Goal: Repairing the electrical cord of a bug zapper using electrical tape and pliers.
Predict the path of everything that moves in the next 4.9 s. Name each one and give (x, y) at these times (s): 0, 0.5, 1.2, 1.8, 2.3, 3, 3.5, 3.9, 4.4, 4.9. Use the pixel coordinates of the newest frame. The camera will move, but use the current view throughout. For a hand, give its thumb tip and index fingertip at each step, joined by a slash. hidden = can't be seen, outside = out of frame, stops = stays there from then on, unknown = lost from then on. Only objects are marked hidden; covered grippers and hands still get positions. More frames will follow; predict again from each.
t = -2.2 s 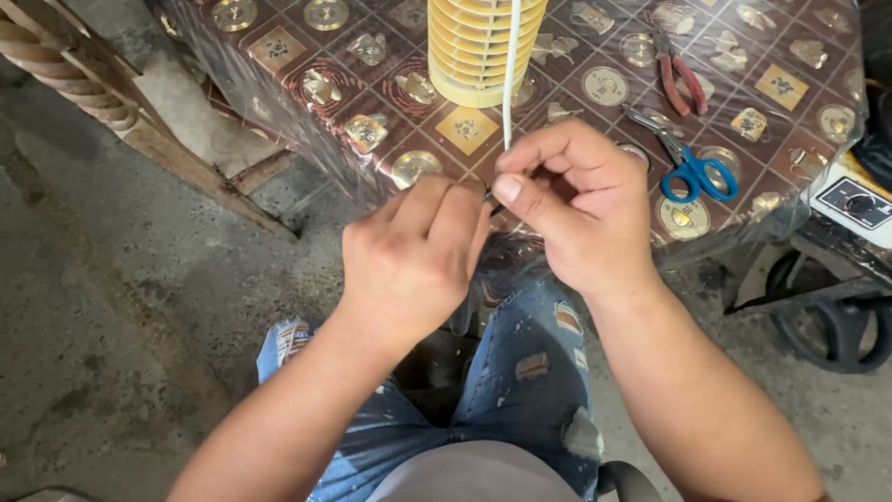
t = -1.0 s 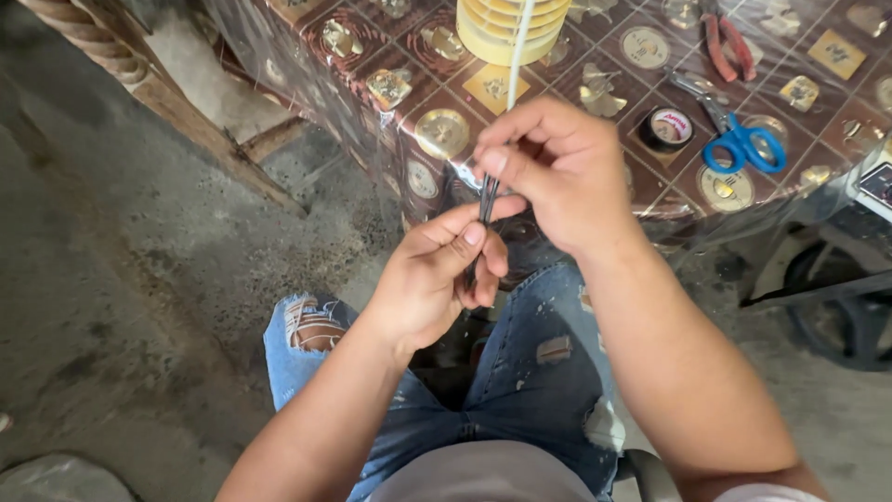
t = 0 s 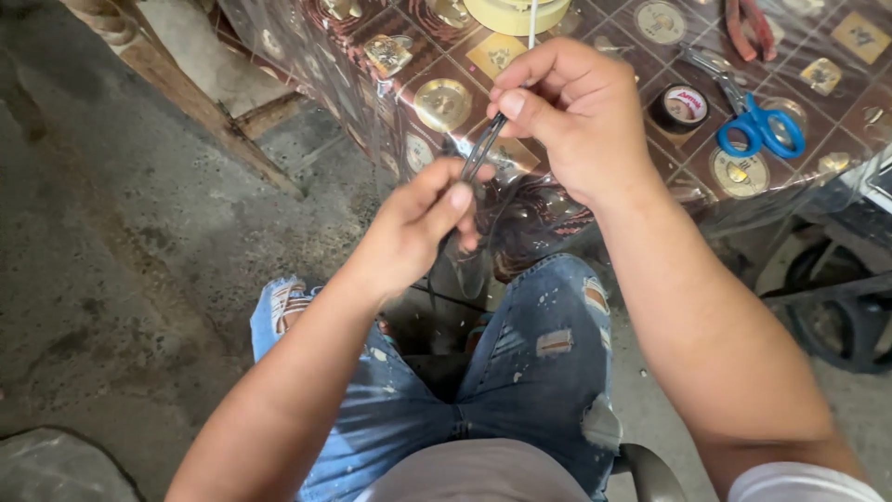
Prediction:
spliced white and black electrical cord: (484, 142) (483, 133) (482, 120) (442, 108) (417, 93) (425, 105) (435, 103) (424, 89) (433, 104) (413, 122)
black electrical tape roll: (680, 109) (680, 109) (654, 87) (528, 176) (520, 194) (503, 211) (506, 214) (500, 194) (494, 166) (474, 163)
left hand: (466, 191)/(489, 179) (465, 136)/(486, 112) (450, 153)/(484, 108) (420, 139)/(423, 122) (437, 175)/(431, 114) (453, 184)/(444, 149) (458, 184)/(452, 150) (448, 167)/(443, 122) (414, 134)/(417, 128) (414, 135)/(393, 118)
right hand: (505, 97)/(507, 84) (500, 101)/(498, 66) (634, 119)/(649, 102) (494, 171)/(493, 154) (498, 185)/(494, 189) (490, 182)/(483, 161) (488, 171)/(494, 166) (507, 167)/(508, 144) (446, 118)/(442, 110) (416, 115)/(415, 106)

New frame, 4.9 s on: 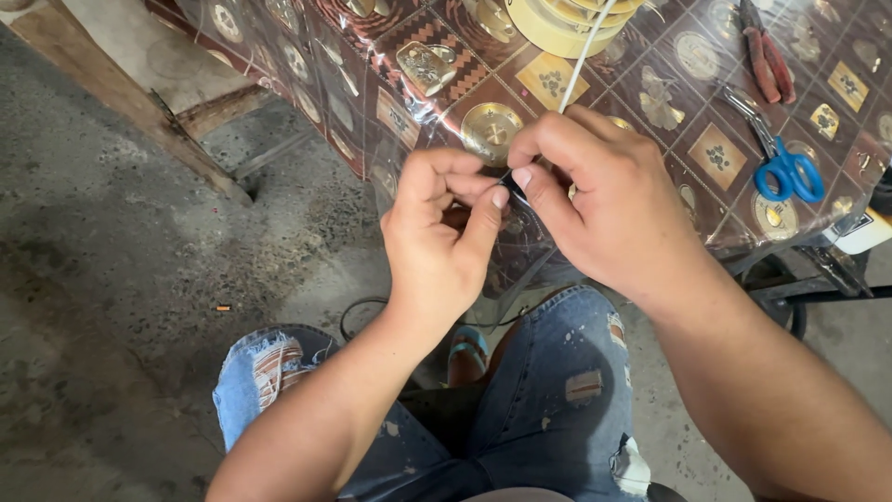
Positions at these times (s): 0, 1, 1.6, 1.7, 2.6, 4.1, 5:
spliced white and black electrical cord: (510, 177) (528, 153) (511, 131) (511, 137) (522, 146) (512, 146) (550, 136)
black electrical tape roll: (525, 204) (522, 184) (516, 182) (512, 175) (536, 177) (465, 154) (569, 162)
left hand: (501, 189)/(475, 165) (498, 185)/(499, 165) (476, 165)/(457, 135) (480, 172)/(452, 141) (497, 180)/(499, 169) (479, 182)/(461, 150) (533, 158)/(521, 179)
right hand: (521, 172)/(526, 162) (513, 207)/(562, 102) (530, 198)/(594, 123) (529, 186)/(588, 118) (514, 174)/(529, 157) (483, 187)/(497, 120) (552, 202)/(561, 180)

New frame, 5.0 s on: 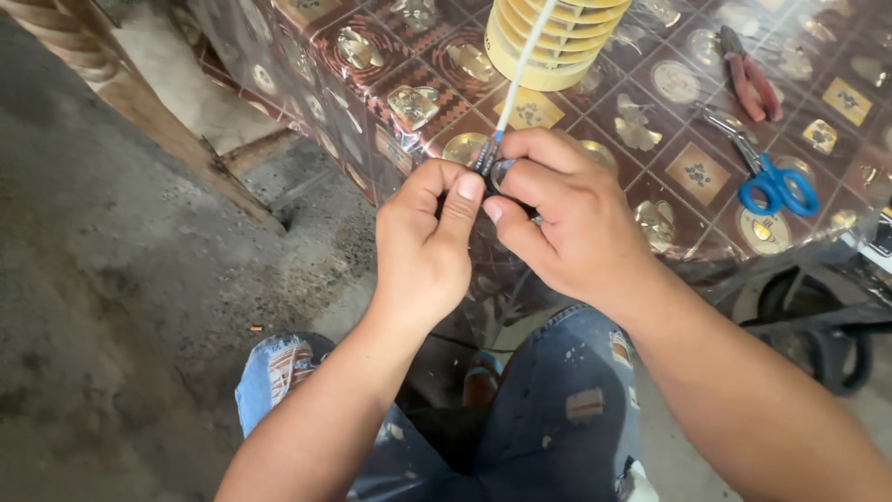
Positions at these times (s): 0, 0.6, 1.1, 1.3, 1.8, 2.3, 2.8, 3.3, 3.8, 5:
spliced white and black electrical cord: (488, 155) (519, 182) (526, 191) (538, 205) (541, 188) (526, 176) (541, 194) (562, 200) (552, 189) (544, 191)
black electrical tape roll: (503, 176) (523, 154) (447, 170) (465, 189) (570, 235) (539, 215) (535, 176) (501, 171) (608, 224) (501, 171)
left hand: (474, 174)/(471, 192) (501, 220)/(507, 208) (512, 228)/(444, 171) (509, 237)/(465, 194) (531, 214)/(530, 219) (518, 202)/(518, 196) (519, 227)/(531, 206) (547, 232)/(489, 169) (532, 213)/(549, 196) (529, 219)/(493, 200)
right hand: (491, 210)/(499, 191) (532, 188)/(542, 179) (511, 184)/(525, 143) (525, 224)/(551, 164) (559, 231)/(558, 210) (530, 218)/(537, 217) (554, 212)/(561, 203) (552, 205)/(582, 128) (590, 252)/(623, 234) (539, 186)/(531, 170)

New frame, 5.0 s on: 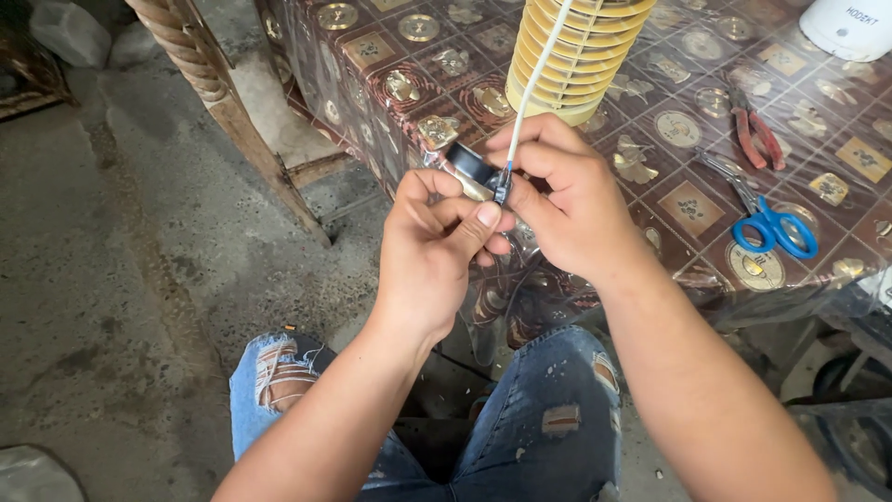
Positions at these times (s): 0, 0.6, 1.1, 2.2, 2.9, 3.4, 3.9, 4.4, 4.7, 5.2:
spliced white and black electrical cord: (503, 185) (511, 187) (500, 172) (502, 172) (502, 109) (482, 145) (478, 140) (469, 162) (461, 143) (454, 139)
black electrical tape roll: (470, 167) (488, 183) (525, 213) (507, 141) (453, 130) (520, 162) (533, 143) (430, 123) (405, 100) (520, 128)
left hand: (489, 206)/(464, 190) (479, 218)/(481, 180) (476, 189)/(487, 173) (486, 191)/(497, 182) (461, 182)/(429, 152) (474, 157)/(467, 155) (472, 135)/(475, 156) (453, 166)/(443, 155) (451, 156)/(413, 102) (438, 148)/(456, 139)
right hand: (499, 182)/(492, 168) (504, 241)/(492, 206) (507, 184)/(517, 208) (518, 169)/(501, 159) (455, 164)/(483, 114) (481, 166)/(506, 171) (506, 160)/(542, 163) (463, 141)/(451, 121) (488, 110)/(513, 76) (513, 153)/(525, 131)

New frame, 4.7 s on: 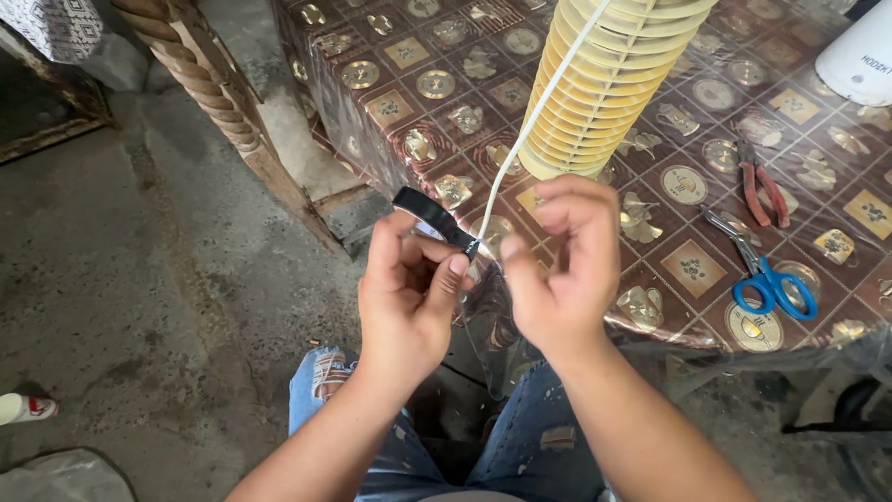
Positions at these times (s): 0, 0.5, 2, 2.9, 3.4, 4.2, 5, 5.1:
spliced white and black electrical cord: (472, 250) (467, 241) (462, 249) (478, 230) (477, 228) (460, 236) (480, 230) (479, 226)
black electrical tape roll: (424, 213) (524, 244) (408, 217) (504, 250) (515, 242) (405, 201) (515, 246) (512, 251)
left hand: (463, 259)/(430, 217) (452, 251)/(468, 239) (452, 266)/(407, 218) (477, 233)/(482, 247) (469, 230)/(479, 239) (449, 253)/(404, 200) (470, 235)/(479, 241) (473, 229)/(476, 241)
right hand: (494, 237)/(517, 210) (517, 266)/(528, 245) (476, 222)/(482, 191) (478, 249)/(483, 250) (498, 244)/(501, 251) (472, 212)/(480, 193) (475, 241)/(483, 244) (479, 246)/(494, 254)

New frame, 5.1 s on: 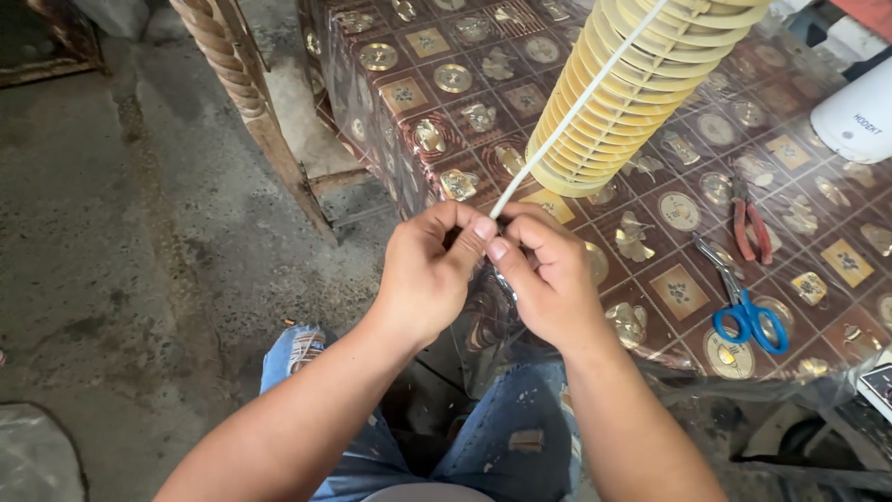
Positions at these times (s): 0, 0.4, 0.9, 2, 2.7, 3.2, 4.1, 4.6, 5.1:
spliced white and black electrical cord: (492, 222) (487, 223) (483, 241) (493, 225) (484, 236) (491, 241) (504, 215) (499, 222) (468, 234)
black electrical tape roll: (521, 251) (533, 245) (469, 199) (521, 246) (475, 216) (453, 212) (508, 243) (517, 246) (445, 219)
left hand: (486, 224)/(487, 237) (481, 220)/(485, 235) (467, 239)/(464, 200) (490, 229)/(490, 238) (470, 245)/(459, 240) (482, 255)/(452, 210) (501, 216)/(492, 227) (494, 222)/(492, 237) (453, 252)/(438, 235)
right hand: (490, 242)/(503, 251) (515, 245)/(528, 256) (482, 217)/(484, 205) (495, 253)/(503, 255) (493, 224)/(488, 223) (487, 247)/(508, 186) (508, 246)/(511, 247) (511, 249)/(516, 257) (470, 228)/(458, 221)

